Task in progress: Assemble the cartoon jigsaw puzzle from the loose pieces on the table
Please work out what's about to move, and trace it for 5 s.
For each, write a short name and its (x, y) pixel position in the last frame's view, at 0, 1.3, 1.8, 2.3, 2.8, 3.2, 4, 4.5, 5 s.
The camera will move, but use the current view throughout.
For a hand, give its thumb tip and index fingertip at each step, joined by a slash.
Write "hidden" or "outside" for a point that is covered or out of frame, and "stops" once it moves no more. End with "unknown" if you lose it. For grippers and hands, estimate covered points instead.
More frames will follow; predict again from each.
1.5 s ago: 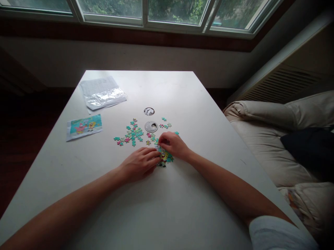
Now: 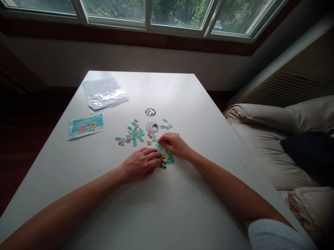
left hand: (155, 166)/(163, 162) (155, 166)/(163, 162) (155, 162)/(161, 157) (156, 161)/(162, 152) (156, 161)/(161, 152) (155, 159)/(160, 152) (154, 159)/(157, 153) (155, 162)/(158, 153) (155, 163)/(158, 153)
right hand: (162, 143)/(160, 145) (159, 144)/(155, 136) (160, 144)/(155, 136) (160, 142)/(156, 136) (160, 140)/(157, 133) (162, 139)/(159, 137) (177, 125)/(175, 126) (175, 127)/(173, 128) (174, 128)/(171, 128)

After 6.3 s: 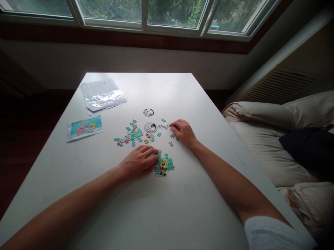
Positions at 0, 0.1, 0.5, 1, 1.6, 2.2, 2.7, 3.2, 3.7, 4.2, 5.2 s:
right hand: (172, 127)/(170, 127) (172, 127)/(170, 127) (174, 127)/(170, 127) (175, 127)/(173, 128) (177, 135)/(180, 134) (178, 138)/(179, 134) (178, 137)/(180, 137) (180, 139)/(177, 136) (178, 140)/(174, 136) (178, 139)/(179, 137) (170, 133)/(171, 132)

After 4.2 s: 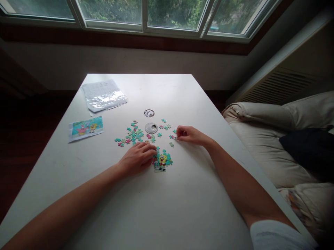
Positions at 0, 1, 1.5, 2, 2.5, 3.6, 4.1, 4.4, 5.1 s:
teal patterned jigsaw piece: (172, 137) (169, 134) (170, 136) (165, 142) (160, 149) (159, 149) (161, 147) (161, 147) (163, 145)
right hand: (178, 140)/(179, 138) (171, 134)/(172, 133) (170, 135)/(171, 132) (166, 142)/(167, 141) (163, 151)/(163, 151) (162, 151)/(163, 152) (163, 149)/(159, 147) (164, 148)/(160, 147) (168, 144)/(165, 145)

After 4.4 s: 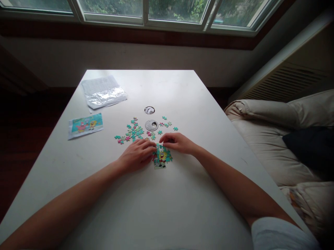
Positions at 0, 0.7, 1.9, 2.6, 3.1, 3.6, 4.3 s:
partly assembled cartoon jigsaw section: (162, 157) (162, 157) (158, 153) (158, 153) (158, 153) (154, 148) (154, 148)
left hand: (153, 155)/(157, 153) (152, 155)/(157, 153) (150, 150)/(151, 150) (150, 149)/(152, 149) (150, 149)/(152, 149) (147, 147)/(148, 144) (147, 147)/(148, 145)
right hand: (164, 145)/(161, 144) (168, 141)/(166, 142) (169, 137)/(165, 137) (165, 135)/(164, 134) (166, 137)/(165, 137) (162, 144)/(160, 141) (162, 146)/(160, 142)

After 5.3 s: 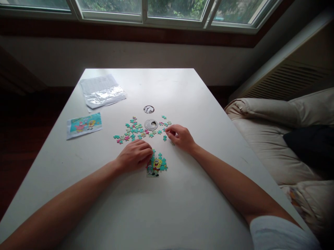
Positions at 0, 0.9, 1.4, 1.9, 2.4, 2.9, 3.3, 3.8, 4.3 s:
left hand: (151, 155)/(152, 157) (144, 143)/(145, 146) (144, 143)/(145, 146) (125, 128)/(127, 127) (127, 130)/(128, 125) (121, 127)/(127, 123) (119, 129)/(125, 124) (112, 129)/(119, 125) (107, 137)/(109, 131)
right hand: (168, 133)/(166, 134) (181, 121)/(179, 121) (180, 123)/(177, 123) (180, 123)/(177, 123) (179, 124)/(176, 123) (179, 124)/(176, 124) (177, 127)/(175, 126) (177, 127)/(174, 127) (175, 129)/(172, 129)

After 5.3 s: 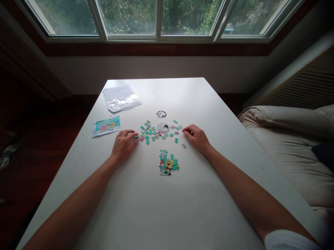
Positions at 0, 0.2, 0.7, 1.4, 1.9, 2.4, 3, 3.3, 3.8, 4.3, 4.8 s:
partly assembled cartoon jigsaw section: (168, 164) (168, 164) (168, 164) (168, 164) (168, 164) (168, 164) (164, 154) (162, 151) stops
pink and green jigsaw piece: hidden hidden hidden (139, 146) (154, 151) (160, 158) (170, 144) (167, 149) (165, 154) stops
left hand: (137, 141)/(139, 136) (139, 142)/(142, 140) (141, 145)/(141, 142) (139, 148)/(139, 146) (153, 150)/(152, 149) (159, 158)/(158, 157) (158, 166)/(164, 162) (153, 162)/(161, 157) stops
right hand: (185, 132)/(183, 133) (185, 133)/(183, 133) (185, 133)/(183, 134) (185, 133)/(183, 134) (175, 142)/(173, 143) (162, 161)/(161, 158) (172, 145)/(171, 143) (169, 152)/(167, 150) (168, 155)/(167, 156) stops

